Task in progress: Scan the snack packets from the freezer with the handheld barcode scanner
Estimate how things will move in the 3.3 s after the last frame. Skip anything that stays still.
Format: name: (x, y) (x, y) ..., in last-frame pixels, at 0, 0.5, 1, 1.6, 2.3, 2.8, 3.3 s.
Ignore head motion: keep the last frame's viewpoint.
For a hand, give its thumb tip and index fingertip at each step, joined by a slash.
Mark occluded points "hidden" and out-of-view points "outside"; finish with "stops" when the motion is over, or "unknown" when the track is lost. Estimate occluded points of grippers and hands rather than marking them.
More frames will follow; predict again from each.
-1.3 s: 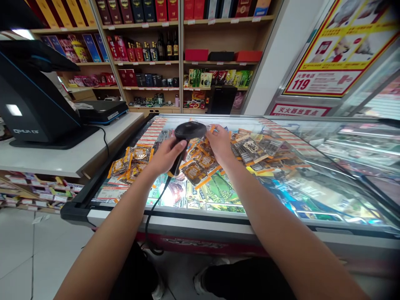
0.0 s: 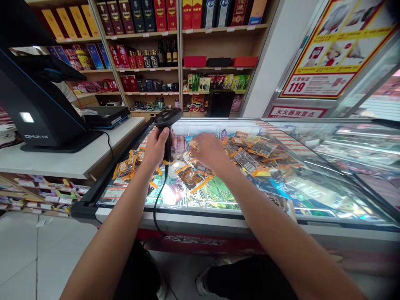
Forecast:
black handheld barcode scanner: (168, 129) (158, 143) (140, 176) (126, 174) (107, 191) (140, 167) (160, 122)
bunch of orange snack packets: (197, 171) (216, 153) (231, 154) (224, 166) (224, 166) (224, 166) hidden
small heap of orange snack packets: (129, 165) (129, 165) (129, 165) (129, 165) (142, 185) (166, 182) (183, 167)
left hand: (170, 126)/(169, 135) (160, 145)/(161, 155) (138, 178)/(146, 183) (121, 176)/(132, 180) (102, 191)/(114, 190) (135, 161)/(146, 171) (155, 110)/(168, 123)
right hand: (195, 145)/(195, 139) (189, 169)/(193, 157) (212, 172)/(211, 158) (150, 167)/(150, 154) (145, 185)/(143, 169) (163, 177)/(161, 168) (190, 150)/(188, 140)

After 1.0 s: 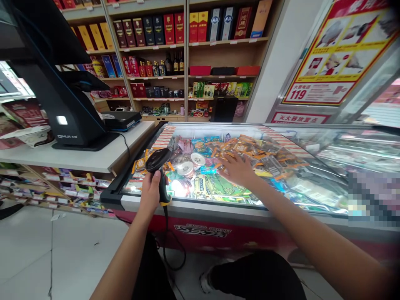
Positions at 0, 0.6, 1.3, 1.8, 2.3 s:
black handheld barcode scanner: (159, 168) (148, 167) (133, 179) (158, 162) (175, 126)
bunch of orange snack packets: (234, 153) (228, 162) (228, 162) (228, 162) hidden
small heap of orange snack packets: (143, 163) (143, 163) (159, 176) (180, 173) (196, 161)
left hand: (159, 169)/(163, 175) (145, 168)/(151, 172) (130, 179)/(137, 180) (155, 157)/(162, 165) (172, 116)/(181, 126)
right hand: (217, 170)/(216, 158) (164, 163)/(163, 153) (159, 179)/(156, 166) (175, 173)/(173, 165) (199, 149)/(197, 141)

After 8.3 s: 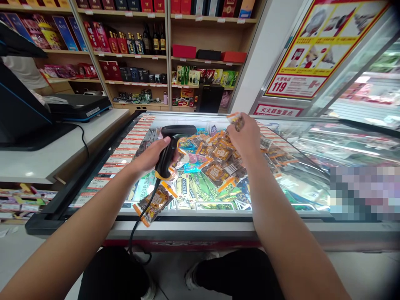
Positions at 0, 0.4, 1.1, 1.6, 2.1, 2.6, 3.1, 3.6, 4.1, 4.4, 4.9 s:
black handheld barcode scanner: (171, 145) (152, 130) (169, 142) (182, 156) (168, 141) (156, 131) (154, 130) (156, 131) (174, 143) (180, 153) (168, 141)
orange-edged snack packet: (172, 157) (172, 157) (198, 139) (202, 135) (233, 132) hidden hidden hidden hidden hidden hidden
orange-edged snack packet: hidden hidden hidden hidden hidden (166, 156) (167, 153) (171, 156) (200, 137) (202, 133) (213, 139)
left hand: (171, 136)/(177, 154) (150, 114)/(158, 132) (171, 137)/(172, 149) (183, 156)/(178, 165) (170, 135)/(171, 148) (156, 119)/(163, 135) (153, 117)/(160, 135) (158, 121)/(162, 138) (176, 145)/(172, 152) (183, 158)/(178, 161) (170, 138)/(170, 148)
right hand: (228, 126)/(233, 120) (193, 148)/(195, 134) (201, 129)/(208, 141) (206, 124)/(213, 139) (230, 128)/(227, 127) (172, 159)/(169, 148) (174, 163)/(169, 159) (175, 163)/(172, 156) (204, 128)/(204, 132) (207, 125)/(207, 129) (214, 125)/(213, 130)

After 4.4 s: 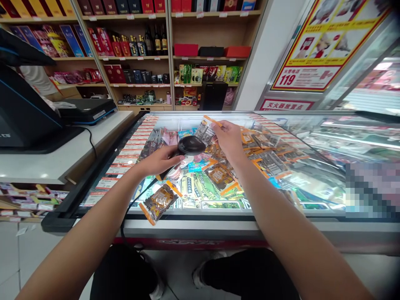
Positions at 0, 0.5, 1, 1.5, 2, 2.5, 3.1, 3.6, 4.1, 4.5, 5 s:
black handheld barcode scanner: (184, 152) (172, 141) (152, 125) (153, 127) (180, 144) (176, 142) (155, 132) (159, 130) (170, 137) (186, 153) (180, 144)
orange-edged snack packet: (206, 132) (217, 137) hidden hidden hidden hidden hidden hidden hidden hidden hidden
orange-edged snack packet: hidden hidden (165, 163) (176, 150) (205, 141) (205, 140) hidden hidden hidden hidden hidden
orange-edged snack packet: (160, 201) (160, 201) (160, 201) (160, 201) (160, 201) (160, 201) (157, 205) (186, 172) (205, 137) (212, 132) hidden
left hand: (187, 157)/(182, 160) (174, 137)/(174, 147) (148, 112)/(158, 129) (153, 115)/(159, 130) (181, 148)/(176, 155) (177, 143)/(175, 152) (158, 127)/(157, 137) (163, 126)/(161, 136) (169, 132)/(175, 145) (186, 149)/(184, 164) (181, 144)/(178, 152)
right hand: (211, 123)/(211, 128) (218, 123)/(217, 128) (170, 166)/(168, 153) (186, 149)/(183, 151) (206, 126)/(208, 131) (209, 125)/(210, 131) (161, 221)/(150, 199) (183, 181)/(179, 166) (214, 119)/(193, 126) (221, 118)/(202, 125) (200, 128)/(202, 127)

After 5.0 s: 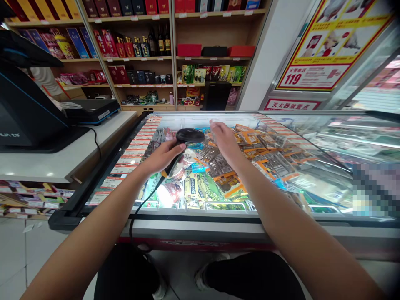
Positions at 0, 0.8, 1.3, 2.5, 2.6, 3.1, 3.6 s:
black handheld barcode scanner: (184, 144) (162, 142) (196, 131) (255, 127) (249, 133) (216, 156) (217, 154)
left hand: (185, 144)/(182, 152) (168, 150)/(157, 147) (204, 144)/(197, 141) (197, 136)/(193, 132) (185, 128)/(186, 127) (168, 135)/(175, 122) (170, 130)/(173, 126)
right hand: (205, 128)/(206, 128) (196, 147)/(201, 139) (203, 139)/(199, 139) (252, 121)/(242, 128) (246, 127)/(236, 133) (206, 156)/(210, 163) (208, 151)/(214, 160)

